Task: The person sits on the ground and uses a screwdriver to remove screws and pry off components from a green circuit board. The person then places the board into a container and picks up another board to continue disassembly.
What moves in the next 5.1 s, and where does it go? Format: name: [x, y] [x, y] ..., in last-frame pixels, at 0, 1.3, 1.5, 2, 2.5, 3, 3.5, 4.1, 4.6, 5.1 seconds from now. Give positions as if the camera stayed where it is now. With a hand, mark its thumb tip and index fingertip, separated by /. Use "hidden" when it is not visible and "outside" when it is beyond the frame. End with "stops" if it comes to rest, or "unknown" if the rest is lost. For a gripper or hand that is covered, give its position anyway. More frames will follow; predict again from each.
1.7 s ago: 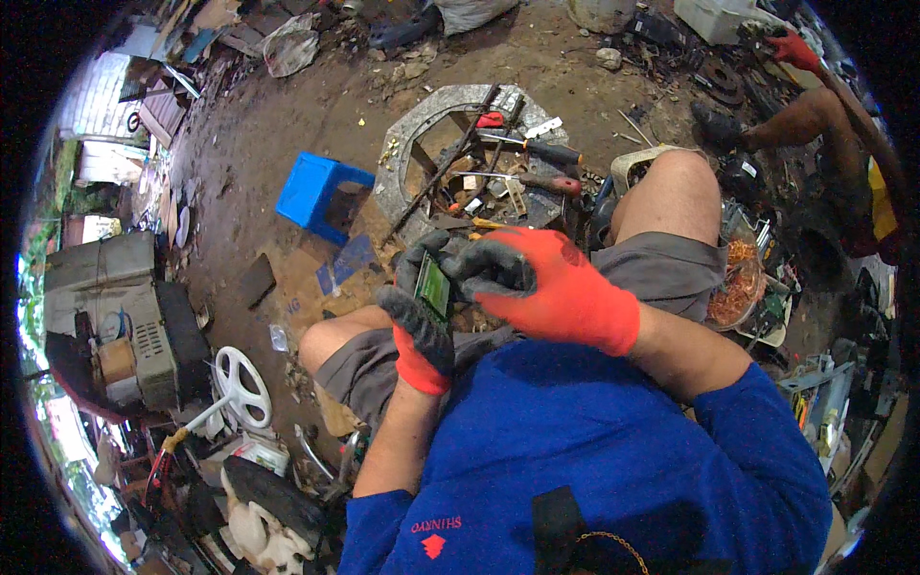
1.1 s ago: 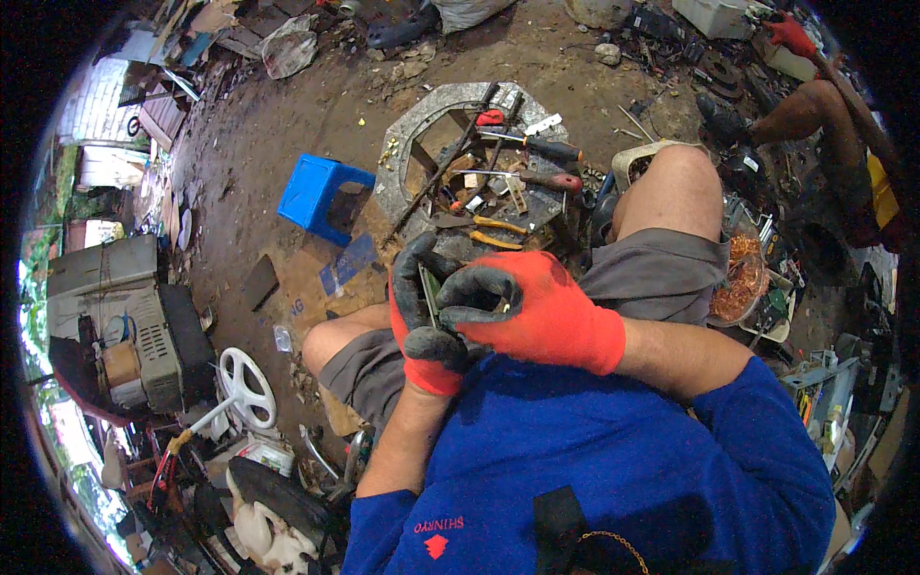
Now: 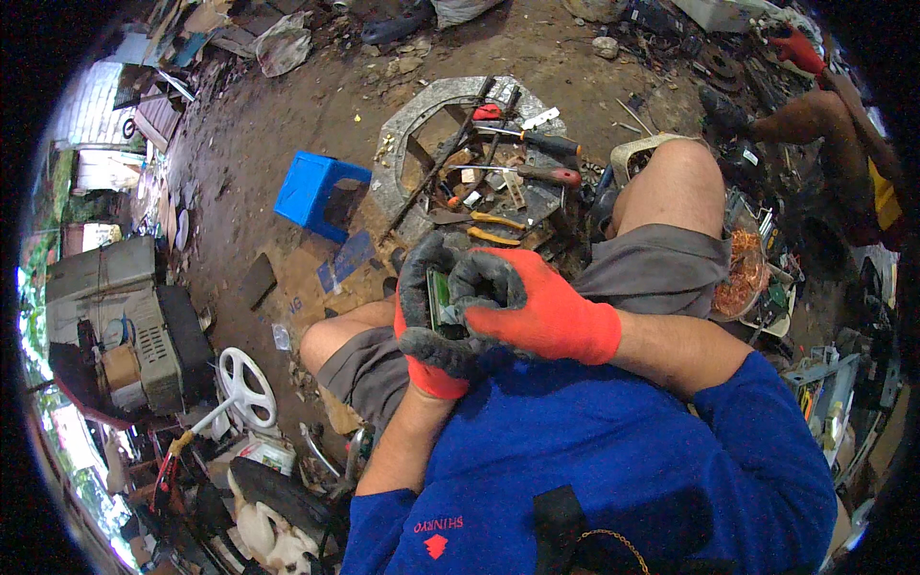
green circuit board with silver shield: [440, 302] [431, 292] [435, 293] [444, 291] [453, 288] [392, 276] [383, 262] [398, 260] [404, 257] [404, 254]
green and white label sticker: [443, 295] [517, 175] [543, 138] hidden hidden hidden hidden hidden hidden hidden
flat screwdriver with worn red handle: [522, 172] [522, 172] [522, 172] [522, 172] [522, 172] [522, 172] [522, 172] [460, 172] [450, 159] [413, 142]
left hand: [428, 339]/[439, 242] [443, 283]/[448, 246] [369, 274]/[438, 240] [470, 301]/[458, 268] [435, 288]/[463, 242] [350, 268]/[391, 230] [348, 257]/[378, 222] [350, 249]/[398, 213] [352, 249]/[403, 213] [356, 245]/[402, 211]
right hand: [469, 322]/[460, 298] [550, 169]/[527, 169] [544, 161]/[534, 160] [484, 299]/[470, 256] [477, 301]/[471, 254] [539, 162]/[539, 130] [490, 185]/[484, 164] [494, 174]/[477, 157] [500, 163]/[476, 144] [474, 138]/[457, 116]

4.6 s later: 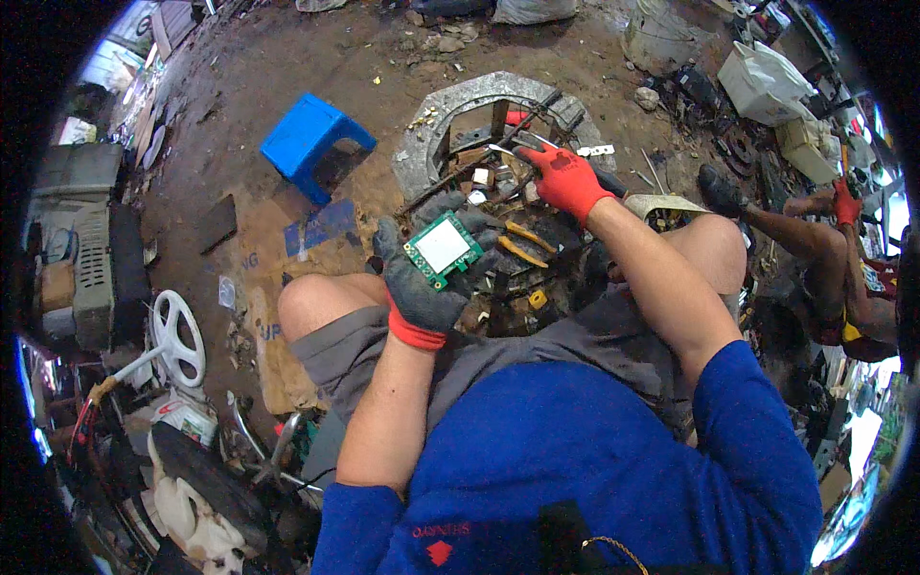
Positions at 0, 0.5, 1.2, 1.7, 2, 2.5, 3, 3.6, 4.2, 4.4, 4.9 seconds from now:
green circuit board with silver shield: [443, 249] [444, 245] [432, 239] [433, 234] [430, 230] [433, 234] [432, 233] [432, 236] [440, 245] [444, 242] [432, 234]
flat screwdriver with worn red handle: [535, 161] [532, 130] [493, 264] [492, 254] [490, 251] [494, 251] [499, 244] [506, 238] [515, 240] [517, 238] [511, 229]
left hand: [381, 221]/[456, 199] [389, 218]/[458, 196] [369, 228]/[438, 190] [391, 223]/[432, 185] [465, 286]/[469, 272] [463, 273]/[462, 237] [456, 255]/[459, 224] [466, 257]/[438, 207] [472, 258]/[456, 215] [477, 254]/[460, 211] [388, 223]/[424, 191]
right hand: [543, 178]/[524, 150] [538, 145]/[529, 117] [502, 288]/[475, 254] [494, 290]/[466, 247] [495, 292]/[470, 248] [497, 291]/[472, 247] [497, 286]/[474, 241] [505, 282]/[479, 239] [515, 288]/[489, 248] [512, 286]/[487, 243] [507, 272]/[488, 225]

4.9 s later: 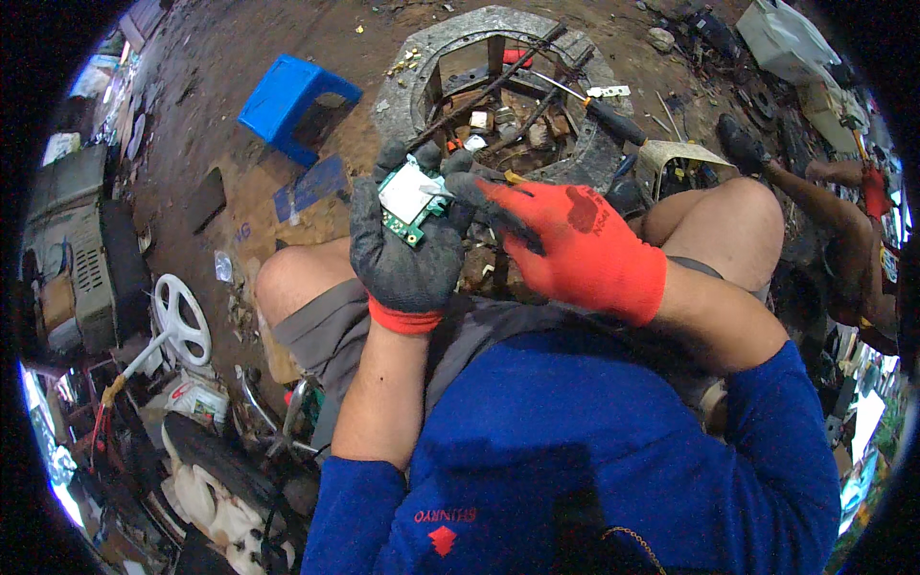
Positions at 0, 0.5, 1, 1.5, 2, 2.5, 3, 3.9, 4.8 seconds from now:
green circuit board with silver shield: [411, 200] [402, 204] [393, 211] [394, 210] [393, 217] [401, 220] [403, 223] stops
flat screwdriver with worn red handle: [496, 214] [487, 241] [477, 249] [483, 249] [470, 253] [469, 243] [468, 244] [459, 256] [459, 250]
left hand: [357, 191]/[398, 148] [337, 197]/[386, 157] [328, 207]/[373, 161] [353, 206]/[380, 166] [342, 206]/[361, 169] [362, 200]/[362, 176] [354, 196]/[383, 183] [358, 192]/[378, 206] [349, 196]/[365, 201]
right hand: [504, 242]/[479, 186] [499, 266]/[469, 216] [498, 270]/[461, 223] [507, 260]/[458, 216] [492, 269]/[448, 226] [490, 260]/[458, 215] [494, 267]/[460, 218] [472, 273]/[447, 246] [463, 255]/[446, 247]

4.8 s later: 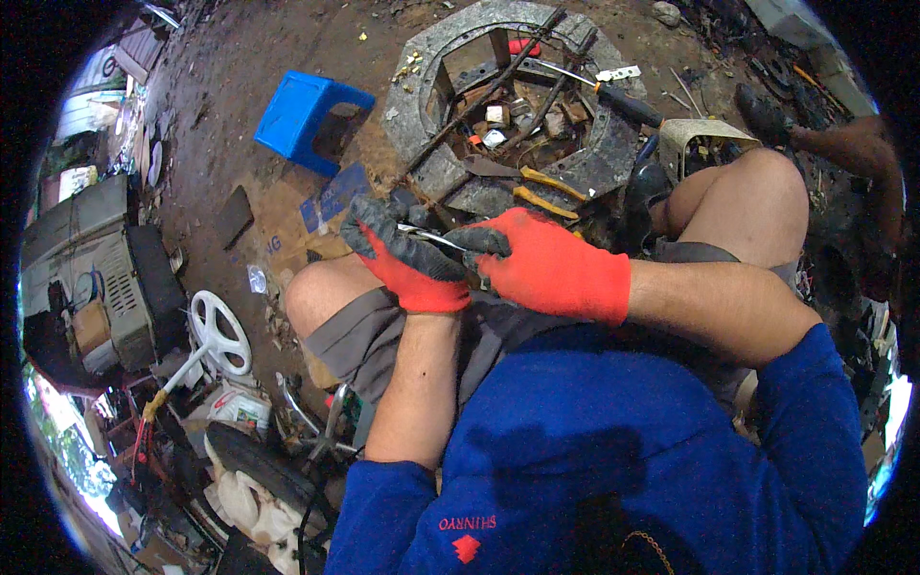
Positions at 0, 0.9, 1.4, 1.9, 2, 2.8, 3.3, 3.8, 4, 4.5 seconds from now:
green circuit board with silver shield: [414, 233] [432, 219] [441, 224] [452, 224] [454, 222] [421, 210] [424, 216] [443, 215] [443, 219] [437, 208]
flat screwdriver with worn red handle: [477, 254] [497, 233] [503, 230] [509, 221] [511, 220] [499, 220] [496, 224] [503, 207] stops
left hand: [365, 210]/[382, 213] [395, 194]/[422, 179] [435, 205]/[439, 187] [420, 187]/[452, 182] [426, 180]/[454, 178] [369, 187]/[401, 179] [390, 198]/[409, 173] [415, 186]/[434, 180] [404, 182]/[435, 182] [394, 173]/[428, 164]
right hand: [482, 260]/[465, 252] [501, 248]/[498, 233] [514, 246]/[508, 230] [523, 234]/[517, 218] [523, 231]/[516, 216] [514, 234]/[503, 213] [503, 245]/[499, 228] [515, 221]/[503, 205] [522, 218]/[510, 201] [524, 217]/[513, 196]

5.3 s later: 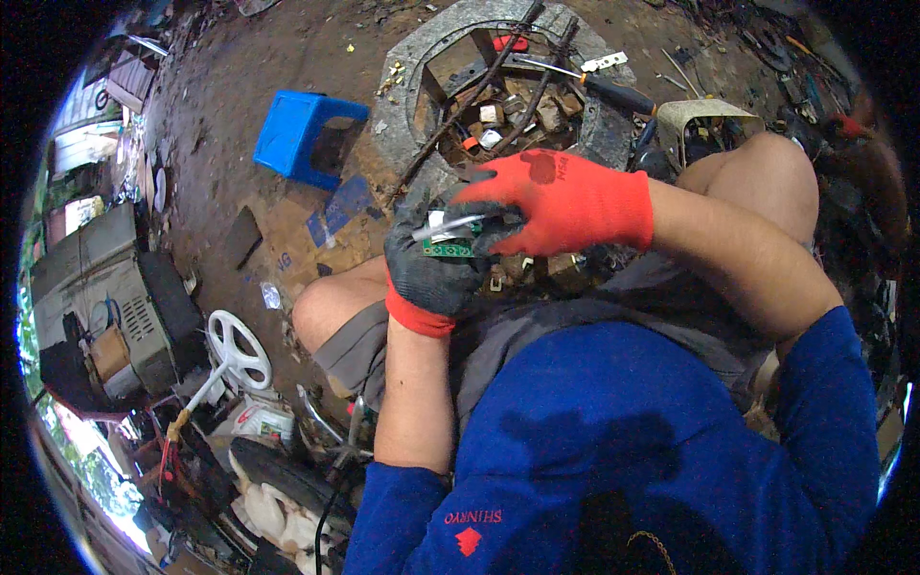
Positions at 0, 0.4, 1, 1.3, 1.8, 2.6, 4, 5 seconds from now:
green circuit board with silver shield: [450, 237] [467, 264] [439, 226] [427, 222] [414, 221] [415, 231] [433, 224] [417, 218]
flat screwdriver with worn red handle: [479, 217] [487, 224] [487, 203] [478, 178] [496, 230] [495, 239] [499, 219] [499, 219]
left hand: [490, 241]/[500, 198] [500, 250]/[509, 211] [392, 200]/[447, 170] [383, 211]/[406, 168] [370, 217]/[381, 175] [398, 221]/[401, 188] [427, 211]/[423, 199] [376, 204]/[399, 182]
right hand: [502, 252]/[461, 207] [515, 262]/[459, 212] [489, 235]/[460, 188] [486, 210]/[465, 161] [498, 242]/[503, 227] [485, 250]/[488, 234] [493, 234]/[490, 214] [496, 233]/[498, 216]

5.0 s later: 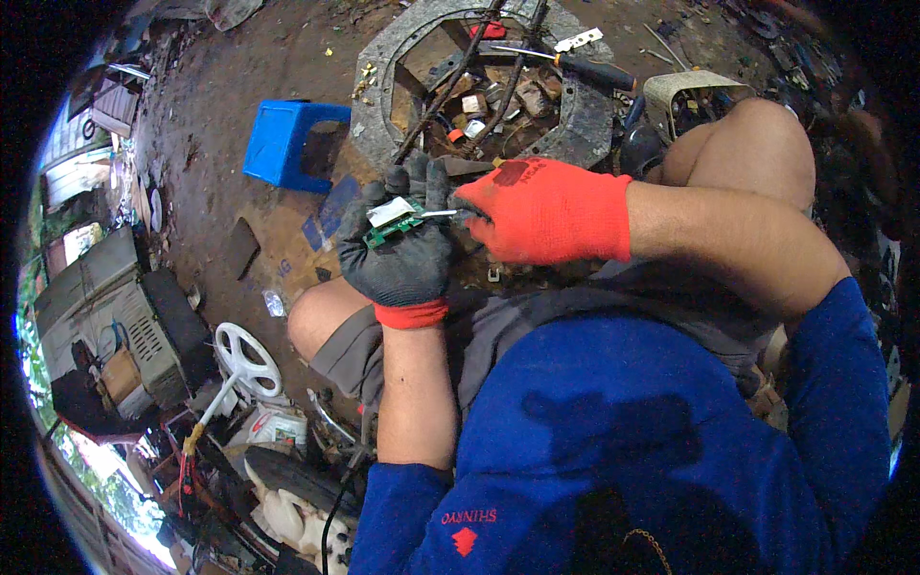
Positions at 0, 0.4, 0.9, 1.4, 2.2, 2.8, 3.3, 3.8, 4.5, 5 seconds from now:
green circuit board with silver shield: [394, 220] [388, 225] [393, 218] [404, 220] [407, 213] [437, 214] [413, 210] [437, 209] [419, 192] [422, 200]
flat screwdriver with worn red handle: [477, 213] [477, 218] [473, 211] [476, 213] [477, 204] [488, 192] [487, 184] [461, 179] [468, 197] [458, 171]
left hand: [352, 210]/[372, 186] [356, 226]/[358, 180] [352, 220]/[357, 174] [367, 216]/[380, 180] [437, 196]/[398, 172] [408, 194]/[430, 180] [363, 194]/[404, 162] [385, 190]/[446, 164] [401, 213]/[424, 193] [415, 200]/[433, 179]
right hand: [475, 227]/[477, 209] [472, 236]/[470, 216] [470, 226]/[478, 212] [465, 228]/[470, 211] [469, 221]/[477, 207] [491, 208]/[497, 189] [486, 206]/[486, 172] [469, 216]/[435, 177] [465, 218]/[431, 169] [446, 194]/[436, 167]

